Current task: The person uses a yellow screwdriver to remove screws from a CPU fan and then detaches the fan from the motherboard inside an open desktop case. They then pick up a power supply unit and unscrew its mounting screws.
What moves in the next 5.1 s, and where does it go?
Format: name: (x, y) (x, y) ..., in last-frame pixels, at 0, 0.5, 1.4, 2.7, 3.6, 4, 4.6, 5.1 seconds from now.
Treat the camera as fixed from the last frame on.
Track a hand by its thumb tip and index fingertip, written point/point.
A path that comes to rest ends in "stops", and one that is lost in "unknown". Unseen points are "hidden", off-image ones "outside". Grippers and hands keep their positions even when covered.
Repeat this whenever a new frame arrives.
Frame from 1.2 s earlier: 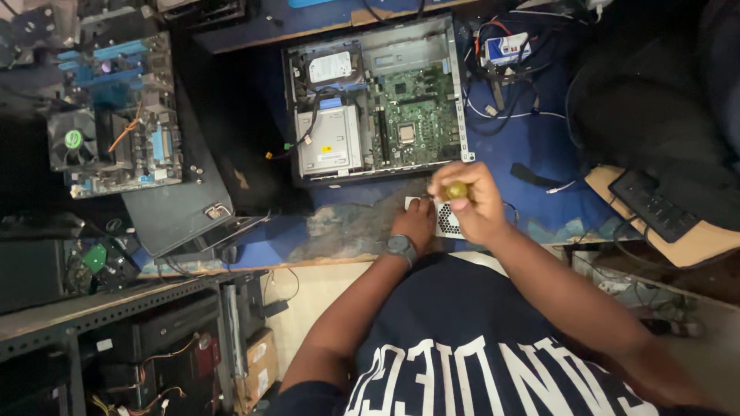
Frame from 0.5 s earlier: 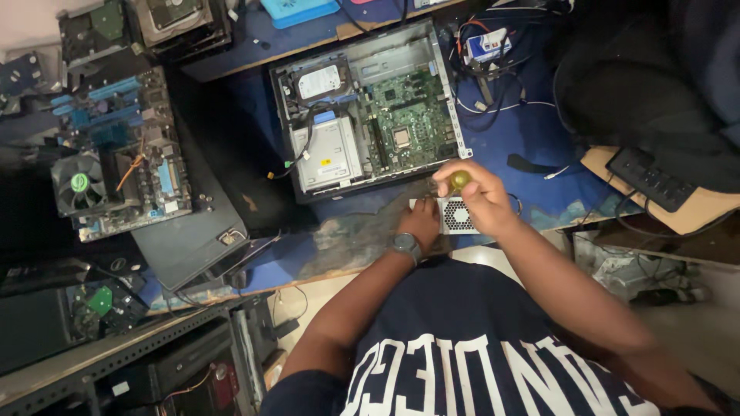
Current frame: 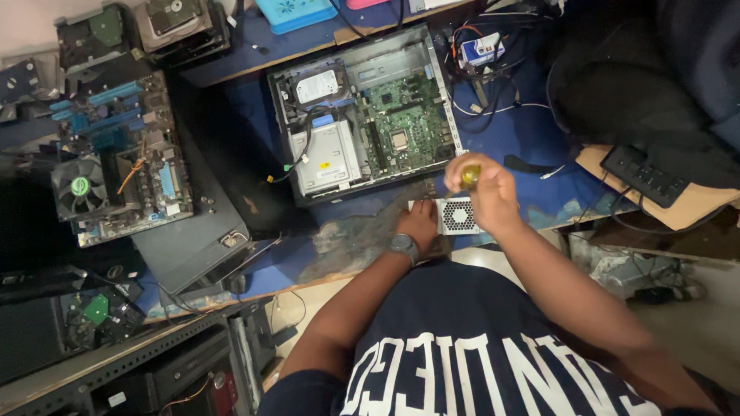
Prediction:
right hand: (490, 173)/(461, 183) (502, 172)/(469, 168) (485, 185)/(478, 169) (495, 193)/(467, 178) (484, 168)/(456, 183) (489, 185)/(482, 169) (495, 176)/(466, 172) (480, 182)/(467, 170)

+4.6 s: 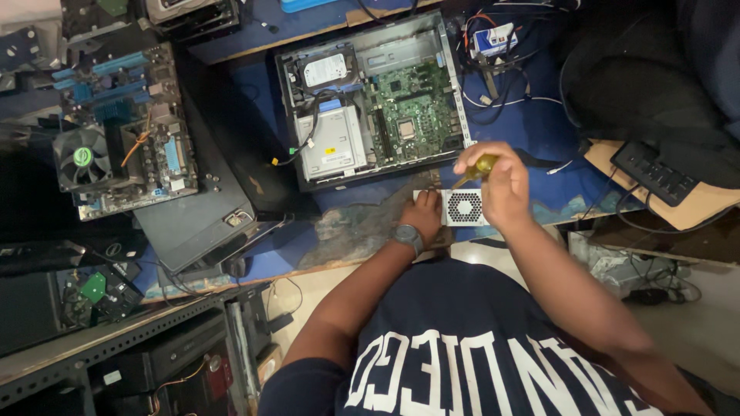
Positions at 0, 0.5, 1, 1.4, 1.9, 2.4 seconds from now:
right hand: (506, 166)/(475, 162) (491, 172)/(477, 160) (473, 177)/(465, 164) (473, 185)/(472, 163) (479, 179)/(478, 160) (476, 187)/(471, 166)

